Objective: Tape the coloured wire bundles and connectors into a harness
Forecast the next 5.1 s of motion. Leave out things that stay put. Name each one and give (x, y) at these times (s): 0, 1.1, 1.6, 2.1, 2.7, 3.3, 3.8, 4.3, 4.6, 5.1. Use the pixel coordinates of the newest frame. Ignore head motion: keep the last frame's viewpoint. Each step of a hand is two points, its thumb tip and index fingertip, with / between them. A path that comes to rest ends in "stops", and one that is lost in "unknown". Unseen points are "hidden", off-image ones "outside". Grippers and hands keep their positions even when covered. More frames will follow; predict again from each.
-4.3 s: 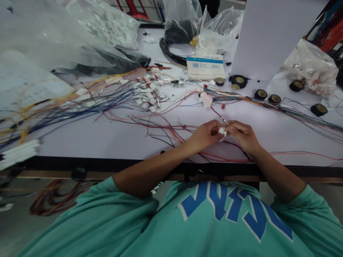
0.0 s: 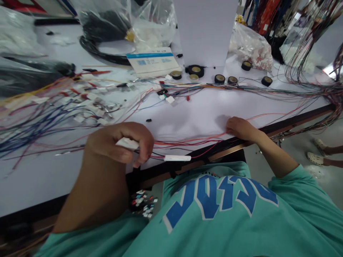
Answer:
red wire with white tag: (155, 155) (169, 136) (169, 136) (169, 136) (169, 136) (169, 136) (169, 136) (169, 136) (170, 130) (163, 127)
white plastic fuse holder: (177, 158) (184, 141) (184, 141) (184, 141) (184, 141) (184, 141) (184, 141) (184, 141) (184, 141) (190, 137)
orange-red branched wire: (206, 138) (226, 109) (224, 107) (221, 106) (210, 99) (209, 101) (205, 115) (211, 107) stops
left hand: (163, 114)/(150, 128) (219, 106)/(217, 109) (218, 114)/(220, 113) (195, 101)/(203, 99) (150, 83)/(148, 72) (148, 91)/(142, 86) (155, 103)/(148, 107) (160, 124)/(160, 119) (163, 130)/(163, 129) (160, 126)/(160, 125)
right hand: (228, 131)/(228, 133) (232, 115)/(229, 115) (235, 109)/(233, 113) (235, 111)/(234, 115) (238, 108)/(237, 111) (244, 109)/(244, 110) (242, 106)/(240, 105) (165, 116)/(158, 114) (170, 121)/(169, 124) (174, 126)/(177, 131)

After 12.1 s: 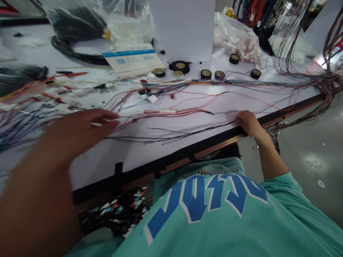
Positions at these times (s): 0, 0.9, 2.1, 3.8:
black branched wires: (193, 131) (229, 127) (183, 129) (170, 138)
left hand: (128, 121)/(129, 120) (225, 125)/(225, 128) (77, 128)/(70, 149) (59, 88)/(44, 85)
right hand: (237, 121)/(233, 122) (236, 123)/(234, 126) (240, 124)/(239, 127) (115, 170)/(129, 167)

